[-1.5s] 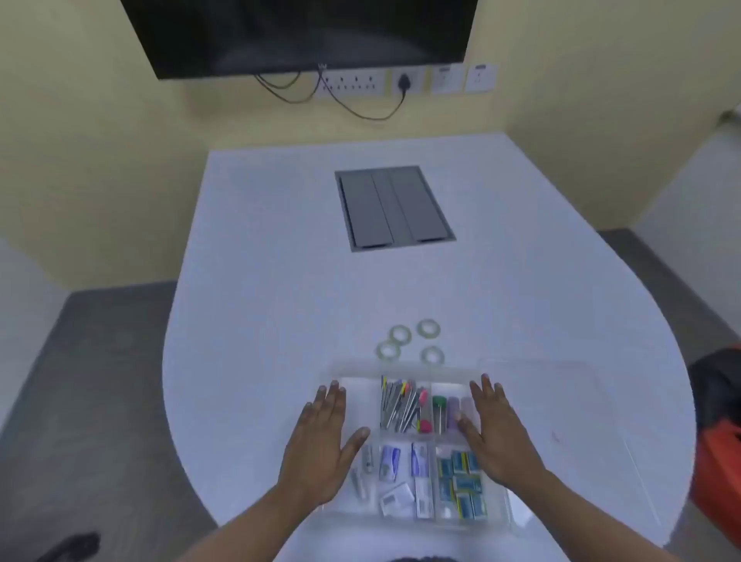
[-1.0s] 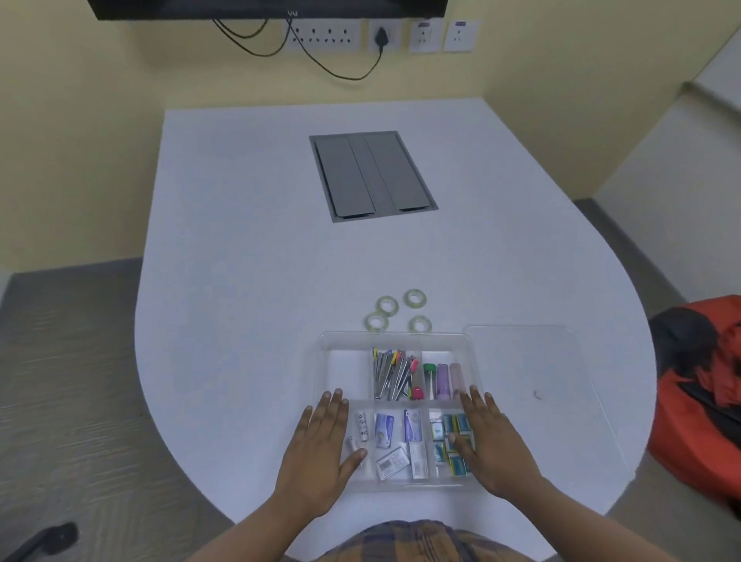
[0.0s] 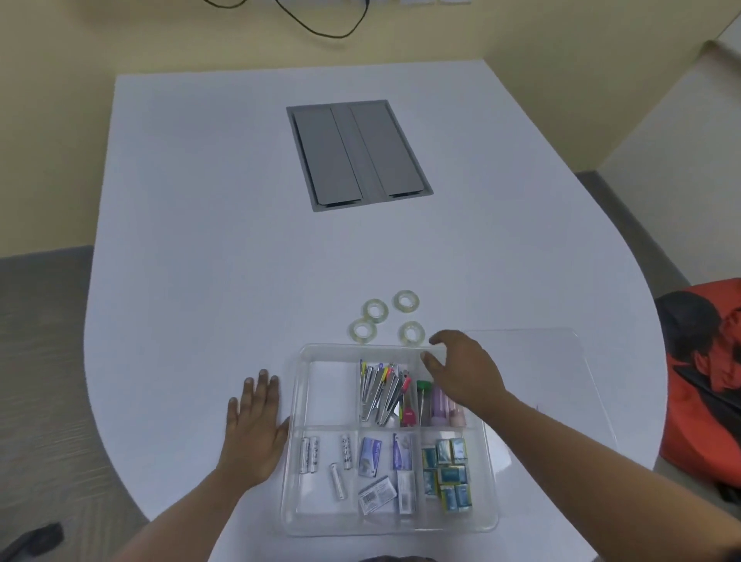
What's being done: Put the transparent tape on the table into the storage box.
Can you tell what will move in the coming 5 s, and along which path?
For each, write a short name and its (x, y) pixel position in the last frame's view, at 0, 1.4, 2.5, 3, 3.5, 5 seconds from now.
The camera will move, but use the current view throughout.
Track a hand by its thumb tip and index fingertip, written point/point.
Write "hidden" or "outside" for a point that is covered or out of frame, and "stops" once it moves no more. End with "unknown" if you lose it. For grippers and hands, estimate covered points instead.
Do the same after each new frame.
transparent tape roll: (412, 334) (342, 399) (341, 408) stops
transparent tape roll: (406, 301) (406, 301) (405, 299) (406, 305) (341, 369) (331, 394)
left hand: (286, 415)/(265, 379) (286, 411)/(271, 379) (287, 410)/(273, 382) (287, 409)/(273, 381) (288, 412)/(273, 378) (377, 323)/(357, 315)
right hand: (424, 353)/(433, 340) (345, 407)/(344, 384) (407, 313)/(407, 281) (411, 315)/(406, 293) (342, 387)/(333, 353) (407, 375)/(416, 339)

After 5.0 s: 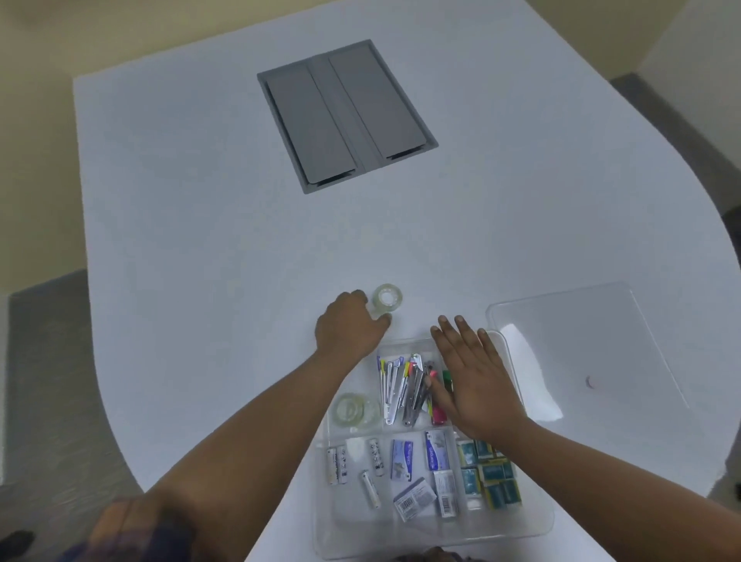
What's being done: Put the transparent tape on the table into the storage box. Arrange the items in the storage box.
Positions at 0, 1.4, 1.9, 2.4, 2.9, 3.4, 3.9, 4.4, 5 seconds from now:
transparent tape roll: (370, 313) (353, 383) (359, 375) stops
transparent tape roll: (388, 298) (388, 298) (388, 298) (391, 294) (377, 300) (354, 389) (358, 392) (358, 392) (350, 391)
left hand: (389, 316)/(367, 308) (361, 393)/(347, 372) (385, 316)/(371, 300) (393, 308)/(391, 269) (387, 316)/(378, 276) (363, 410)/(352, 364) (335, 415)/(313, 390) (302, 450)/(260, 405) (312, 448)/(256, 407)
right hand: (430, 370)/(436, 327) (432, 370)/(437, 326) (432, 369)/(437, 326) (432, 368)/(437, 326) (432, 368)/(436, 327) (431, 369)/(437, 328) (435, 392)/(440, 342) (405, 421)/(400, 397) (361, 395)/(364, 385)

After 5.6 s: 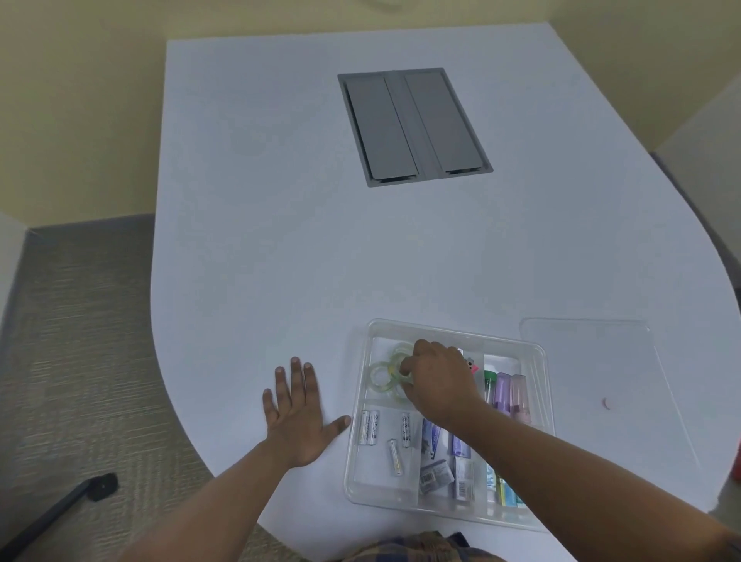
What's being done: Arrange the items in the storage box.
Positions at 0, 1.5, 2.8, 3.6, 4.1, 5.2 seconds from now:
transparent tape roll: (402, 389) (402, 389) (401, 357) (404, 353) (400, 355) hidden
transparent tape roll: (382, 377) (382, 377) (382, 377) (382, 377) (382, 377) (376, 349)
transparent tape roll: (399, 366) (376, 340) (376, 340) (376, 340) (376, 340) (376, 333)
right hand: (404, 379)/(404, 372) (420, 373)/(411, 362) (423, 355)/(419, 355) (420, 349)/(411, 348) (412, 364)/(411, 364) (377, 339)/(404, 329)

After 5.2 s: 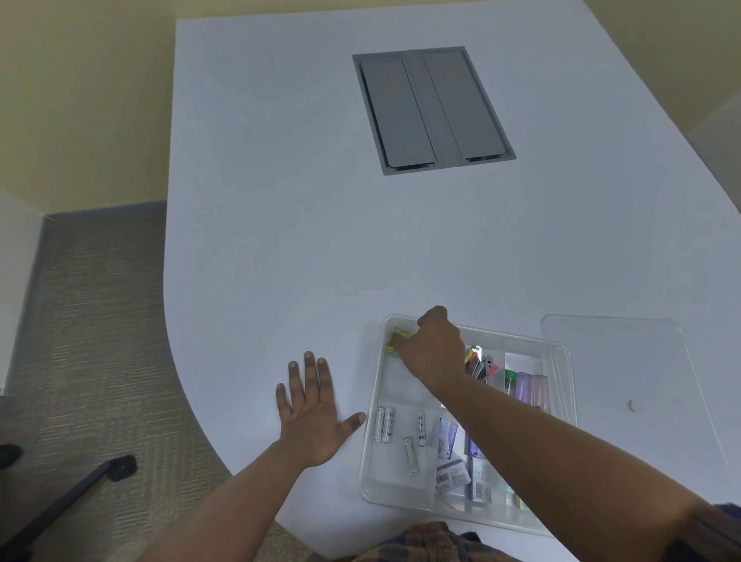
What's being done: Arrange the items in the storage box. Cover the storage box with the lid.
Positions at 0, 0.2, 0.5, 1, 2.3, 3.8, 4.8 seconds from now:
transparent tape roll: (393, 346) (394, 346) (394, 342) (397, 380) (392, 386) (399, 378) (399, 378)
transparent tape roll: (398, 337) (397, 335) (399, 338) (400, 376) (393, 381) (399, 374) (399, 374)
clear plastic lid: (632, 406) (632, 406) (632, 406) (632, 406) (632, 406) (632, 406) (710, 368)
left hand: (363, 412)/(317, 360) (363, 411)/(317, 359) (363, 411)/(317, 360) (363, 411)/(316, 360) (363, 411)/(318, 360) (405, 387)/(367, 337) (642, 473)/(613, 411)
right hand: (393, 335)/(421, 325) (391, 334)/(415, 324) (388, 351)/(405, 341) (417, 384)/(409, 379) (414, 394)/(386, 387) (605, 460)/(597, 445) outside

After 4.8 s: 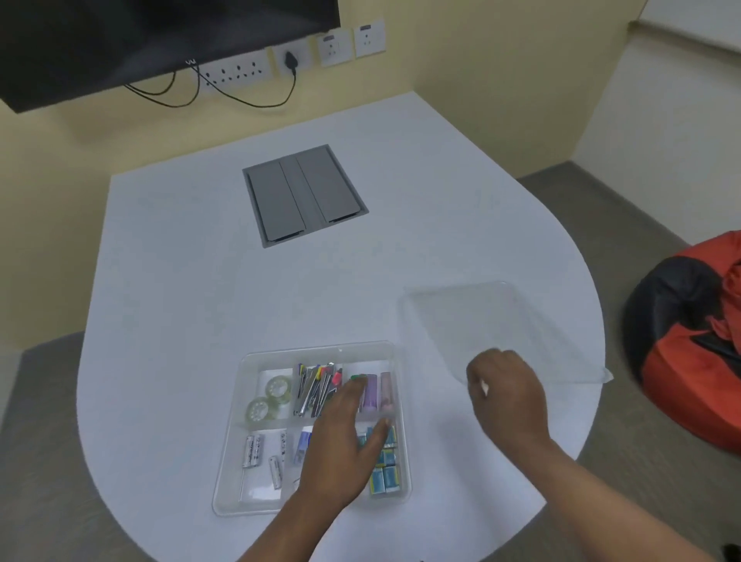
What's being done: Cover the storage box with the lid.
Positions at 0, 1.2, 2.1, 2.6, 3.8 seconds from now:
clear plastic lid: (504, 333) (329, 413) (338, 419) (339, 401) (341, 398)
left hand: (386, 415)/(366, 373) (237, 416)/(211, 394) (239, 481)/(243, 387) (234, 480)/(246, 376) (272, 382)/(254, 332)
right hand: (488, 380)/(477, 383) (363, 380)/(400, 340) (358, 435)/(379, 352) (371, 460)/(379, 355) (341, 385)/(384, 319)

